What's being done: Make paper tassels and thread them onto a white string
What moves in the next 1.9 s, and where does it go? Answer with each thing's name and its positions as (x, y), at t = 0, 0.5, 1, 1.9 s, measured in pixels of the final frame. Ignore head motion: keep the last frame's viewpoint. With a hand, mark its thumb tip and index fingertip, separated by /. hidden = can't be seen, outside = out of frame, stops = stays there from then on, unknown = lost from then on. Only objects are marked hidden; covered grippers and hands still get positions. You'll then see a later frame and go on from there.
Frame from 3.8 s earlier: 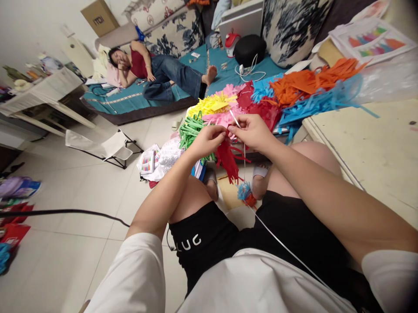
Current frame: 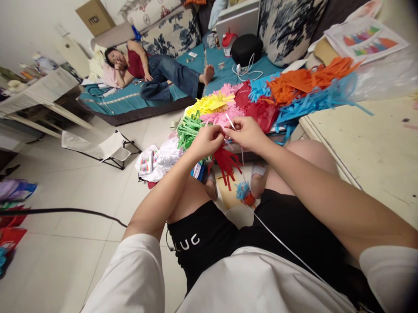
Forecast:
left hand: (220, 136)/(221, 141) (223, 133)/(221, 138) (221, 138)/(223, 136) (223, 127)/(218, 126)
right hand: (218, 132)/(227, 133) (213, 130)/(226, 131) (218, 132)/(233, 135) (220, 119)/(226, 127)

